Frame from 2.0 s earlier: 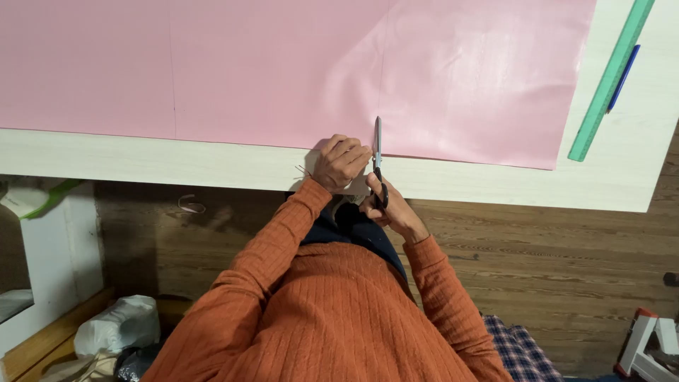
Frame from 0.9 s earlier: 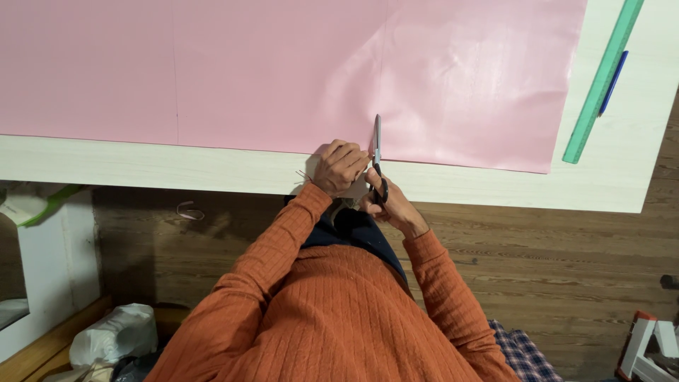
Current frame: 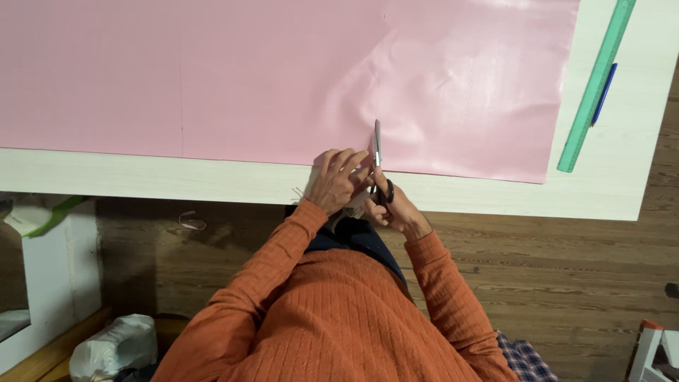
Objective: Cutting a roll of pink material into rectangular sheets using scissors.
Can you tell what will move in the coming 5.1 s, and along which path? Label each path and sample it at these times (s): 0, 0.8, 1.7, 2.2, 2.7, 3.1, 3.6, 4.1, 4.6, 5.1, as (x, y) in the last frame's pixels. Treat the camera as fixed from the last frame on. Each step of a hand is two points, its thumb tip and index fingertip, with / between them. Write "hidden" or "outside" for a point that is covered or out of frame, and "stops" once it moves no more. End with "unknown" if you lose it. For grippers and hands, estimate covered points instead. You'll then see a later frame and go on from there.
black-handled metal scissors: (378, 164) (374, 157) (374, 138) (374, 131) (373, 121) (374, 118) (373, 104) (376, 92) (378, 80) (378, 67)
left hand: (360, 174)/(368, 167) (353, 187)/(358, 172) (356, 193)/(349, 181) (364, 193)/(347, 187) (366, 194)/(353, 181) (366, 199)/(358, 181) stops
right hand: (380, 161)/(360, 190) (371, 162)/(362, 165) (368, 144)/(359, 149) (367, 136)/(359, 150) (368, 123)/(360, 138) (367, 120)/(360, 137) (367, 107)/(359, 125) (372, 92)/(363, 113) (372, 81)/(366, 104) (373, 69)/(367, 93)

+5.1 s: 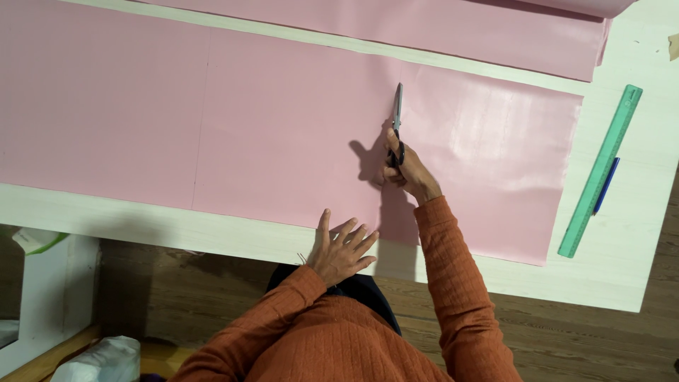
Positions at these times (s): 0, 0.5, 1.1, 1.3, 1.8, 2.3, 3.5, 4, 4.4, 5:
black-handled metal scissors: (397, 126) (400, 115) (402, 105) (402, 100) (403, 91) (439, 181) (326, 287) (318, 270) stops
left hand: (377, 253)/(375, 231) (377, 255)/(375, 233) (376, 255)/(375, 233) (376, 255)/(375, 232) (376, 253)/(375, 230) (372, 254)/(375, 231) (300, 248)/(292, 236) (315, 235)/(313, 234) (314, 236)/(311, 238) (308, 235)/(309, 236)
right hand: (390, 129)/(387, 149) (393, 117)/(389, 137) (395, 104)/(393, 126) (396, 100)/(394, 123) (397, 89)/(392, 113) (401, 192)/(408, 193) (318, 295)/(319, 309) (304, 283)/(305, 286) (309, 279)/(308, 282) (303, 278)/(304, 281)

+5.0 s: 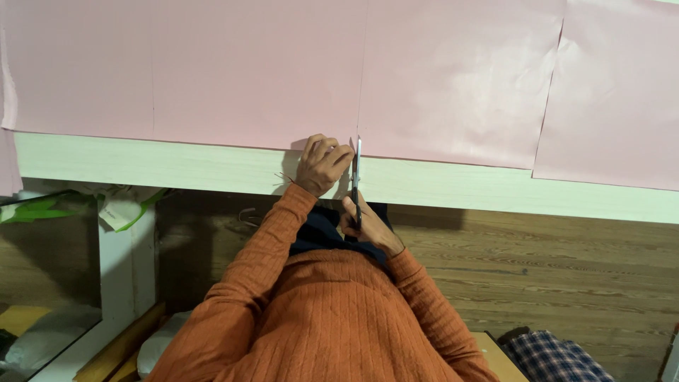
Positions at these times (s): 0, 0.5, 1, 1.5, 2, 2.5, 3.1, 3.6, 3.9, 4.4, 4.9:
black-handled metal scissors: (356, 184) (356, 183) (356, 181) (358, 173) (361, 165) (362, 158) (362, 154) (361, 153) (358, 154) (361, 144) (360, 137)
left hand: (348, 150)/(347, 154) (349, 151)/(347, 155) (348, 154)/(349, 158) (350, 155)/(348, 157) (351, 160)/(351, 157) (354, 159)/(349, 161) (354, 161)/(349, 162) (348, 173)/(349, 158) (339, 174)/(345, 160) (332, 178)/(338, 168) (333, 182)/(333, 176)
right hand: (345, 194)/(341, 203) (343, 193)/(340, 196) (346, 189)/(341, 193) (350, 178)/(343, 183) (354, 169)/(347, 177) (358, 160)/(348, 172) (358, 153)/(346, 167) (355, 157)/(345, 169) (353, 156)/(344, 165) (353, 149)/(347, 152) (352, 140)/(346, 145)

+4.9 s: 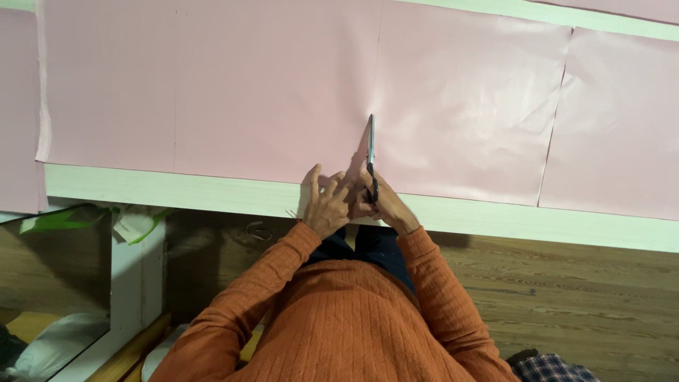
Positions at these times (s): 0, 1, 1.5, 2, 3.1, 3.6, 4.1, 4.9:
black-handled metal scissors: (370, 160) (371, 142) (371, 132) (370, 122) (368, 95) (370, 82) (370, 69) (372, 57)
left hand: (345, 204)/(345, 198) (359, 210)/(349, 204) (358, 211)/(352, 199) (358, 213)/(353, 199) (355, 216)/(351, 200) stops
right hand: (363, 164)/(357, 167) (360, 146)/(357, 156) (359, 133)/(355, 149) (360, 125)/(356, 141) (359, 95)/(358, 117) (358, 83)/(359, 106) (359, 68)/(359, 94) (364, 57)/(361, 80)

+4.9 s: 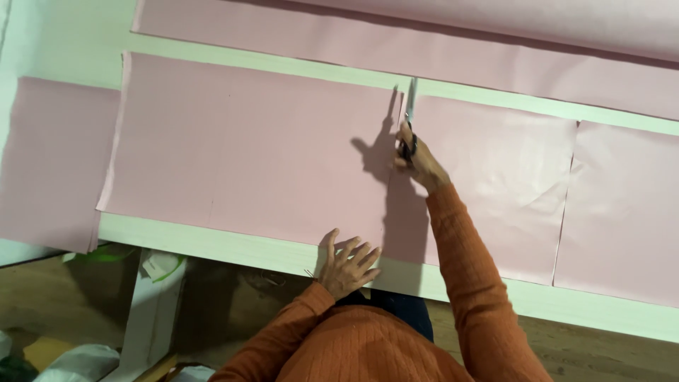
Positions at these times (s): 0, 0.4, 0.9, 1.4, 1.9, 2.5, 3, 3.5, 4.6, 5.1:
black-handled metal scissors: (410, 121) (420, 220) (362, 294) (359, 279) (353, 265) (353, 262) (353, 263) (355, 260) (354, 249) (356, 242)
left hand: (379, 266)/(378, 249) (375, 274)/(372, 259) (300, 245)/(302, 236) (331, 233)/(330, 229) (348, 235)/(347, 236) (346, 235)/(347, 235) (347, 237)/(348, 236) (349, 240)/(351, 235) (347, 246)/(347, 242) (344, 248)/(344, 245)
right hand: (403, 121)/(398, 139) (440, 234)/(404, 236) (364, 302)/(389, 335) (356, 293)/(348, 291) (343, 277)/(339, 283) (343, 274)/(339, 282) (341, 273)/(338, 283) (345, 268)/(341, 268) (347, 253)/(343, 259) (349, 244)/(344, 255)

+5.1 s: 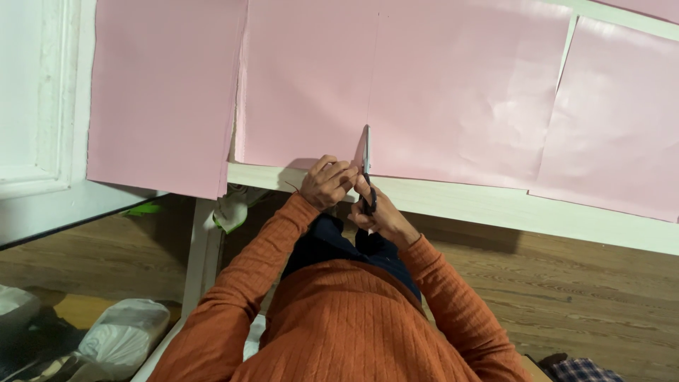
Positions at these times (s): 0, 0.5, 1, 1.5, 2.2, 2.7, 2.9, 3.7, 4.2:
black-handled metal scissors: (367, 172) (365, 167) (363, 169) (362, 166) (360, 150) (356, 136) (356, 129) (356, 99) (359, 79)
left hand: (357, 177)/(356, 174) (355, 179)/(352, 176) (354, 188)/(359, 170) (351, 192)/(357, 180) (339, 202)/(336, 208) (339, 198)/(336, 206) (337, 198)/(333, 207) (351, 207)/(339, 199) (344, 205)/(339, 199)
right hand: (362, 173)/(353, 185) (362, 166)/(345, 193) (363, 166)/(350, 186) (356, 167)/(346, 173) (354, 151)/(348, 163) (349, 137)/(344, 154) (348, 130)/(344, 150) (348, 98)/(349, 121) (352, 79)/(351, 103)

